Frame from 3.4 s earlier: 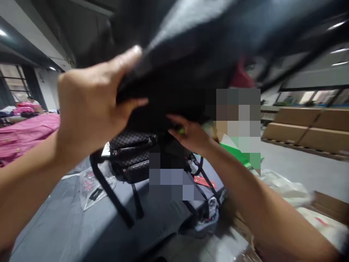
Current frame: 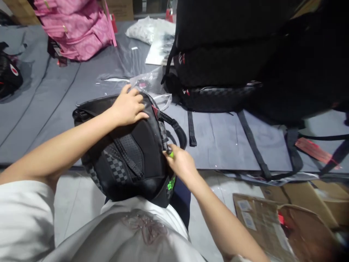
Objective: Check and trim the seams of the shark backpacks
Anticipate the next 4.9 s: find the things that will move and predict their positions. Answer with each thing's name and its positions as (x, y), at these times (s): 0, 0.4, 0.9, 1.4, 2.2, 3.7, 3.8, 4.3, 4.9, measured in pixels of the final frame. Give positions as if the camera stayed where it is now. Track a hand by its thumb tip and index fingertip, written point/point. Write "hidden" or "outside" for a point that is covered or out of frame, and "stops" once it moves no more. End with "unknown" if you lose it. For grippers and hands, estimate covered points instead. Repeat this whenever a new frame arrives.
black checkered shark backpack with green patch: (130, 149) (121, 144) (116, 136) (114, 135) (115, 136) (153, 179) (155, 173) (157, 168) (152, 164)
green pen-shaped trimming tool: (171, 154) (181, 131) (174, 136) (174, 133) (175, 133) (173, 187) (171, 190) (184, 160) (174, 153)
left hand: (152, 121)/(141, 115) (154, 141)/(152, 133) (153, 141)/(151, 137) (153, 139)/(152, 137) (153, 139)/(151, 137) (157, 151)/(171, 124) (157, 147)/(169, 124) (156, 150)/(176, 124) (160, 143)/(171, 121)
right hand: (166, 151)/(167, 147) (178, 126)/(169, 125) (158, 131)/(161, 136) (156, 130)/(160, 135) (157, 130)/(161, 135) (164, 171)/(159, 164) (162, 171)/(157, 163) (174, 156)/(176, 147) (166, 155)/(163, 151)

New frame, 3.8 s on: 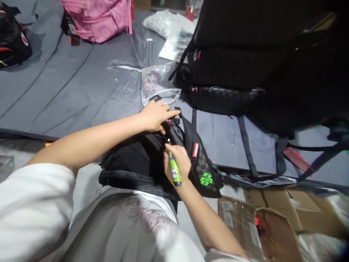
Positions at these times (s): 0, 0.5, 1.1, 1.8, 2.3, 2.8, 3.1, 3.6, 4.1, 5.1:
black checkered shark backpack with green patch: (158, 156) (160, 153) (155, 149) (152, 150) (153, 149) (155, 150) (154, 149) (153, 149) (154, 149) (158, 151)
green pen-shaped trimming tool: (174, 168) (187, 146) (179, 141) (180, 141) (182, 140) (174, 138) (172, 139) (172, 138) (175, 139) (165, 138)
left hand: (163, 133)/(178, 114) (160, 138)/(184, 115) (165, 132)/(179, 113) (168, 132)/(180, 112) (163, 131)/(177, 113) (165, 131)/(178, 114) (163, 130)/(177, 115) (163, 129)/(176, 114) (163, 129)/(177, 114) (148, 131)/(168, 109)
right hand: (167, 152)/(164, 144) (179, 142)/(181, 134) (171, 141)/(168, 138) (175, 142)/(171, 139) (174, 139)/(171, 136) (167, 136)/(165, 134) (166, 136)/(165, 135) (166, 136)/(166, 135) (167, 137)/(166, 135) (159, 136)/(158, 133)

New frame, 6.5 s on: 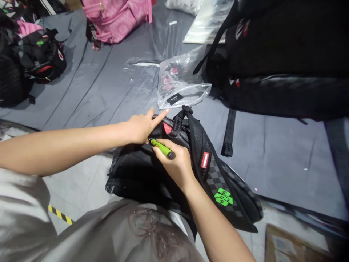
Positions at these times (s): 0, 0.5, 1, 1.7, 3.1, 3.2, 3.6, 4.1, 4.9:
black checkered shark backpack with green patch: (172, 171) (176, 170) (178, 168) (187, 169) (172, 168) (171, 168) (172, 168) (163, 166) (159, 164)
green pen-shaped trimming tool: (162, 148) (157, 155) (156, 153) (154, 157) (162, 159) (162, 159) (165, 159) (153, 149) (194, 104)
left hand: (146, 140)/(167, 111) (140, 138)/(162, 113) (139, 137)/(159, 113) (142, 137)/(156, 108) (146, 152)/(142, 144) (144, 153)/(141, 145) (144, 154)/(140, 147) (144, 154)/(139, 147) (142, 152)/(143, 146)
right hand: (156, 147)/(154, 141) (150, 153)/(149, 148) (149, 152)/(148, 148) (149, 158)/(149, 152) (158, 159)/(154, 149) (158, 159)/(154, 148) (159, 159)/(155, 147) (147, 148)/(142, 143) (193, 105)/(189, 103)

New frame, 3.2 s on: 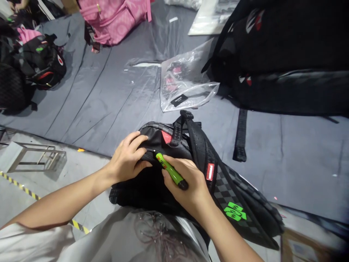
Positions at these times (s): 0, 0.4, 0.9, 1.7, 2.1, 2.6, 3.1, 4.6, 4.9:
black checkered shark backpack with green patch: (180, 178) (182, 179) (172, 177) (167, 175) (162, 168) (163, 170) (176, 168) (151, 183) (155, 181)
green pen-shaped trimming tool: (171, 171) (174, 171) (161, 160) (202, 106) (202, 103) (203, 100) (203, 97) (170, 156) (156, 155)
small black label: (179, 100) (179, 100) (179, 100) (179, 100) (175, 105) (181, 108) (178, 104) hidden hidden
left hand: (150, 162)/(146, 153) (150, 163)/(145, 155) (149, 164)/(144, 155) (147, 161)/(148, 154) (149, 160)/(151, 147) (148, 160)/(151, 147) (146, 156)/(150, 146) (132, 163)/(128, 145) (133, 159)/(127, 140)
right hand: (167, 170)/(161, 159) (168, 170)/(163, 158) (153, 159)/(148, 153) (201, 107)/(195, 104) (180, 105)/(177, 104) (183, 107)/(181, 106) (186, 101)/(184, 103) (166, 158)/(157, 156) (162, 155)/(157, 156)

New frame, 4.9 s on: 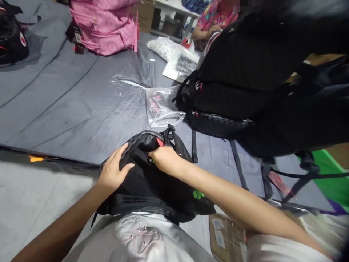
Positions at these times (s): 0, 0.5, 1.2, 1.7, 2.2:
black checkered shark backpack with green patch: (153, 180) (151, 179) (152, 178) (162, 174) (151, 177)
green pen-shaped trimming tool: (151, 159) (140, 150) (151, 169) (148, 180) (135, 164)
left hand: (132, 162)/(126, 144) (131, 162)/(126, 147) (131, 163)/(128, 146) (128, 177)/(126, 154) (128, 169)/(126, 151)
right hand: (157, 158)/(151, 160) (140, 150)/(136, 151) (150, 168)/(140, 164) (145, 179)/(139, 178) (137, 164)/(133, 162)

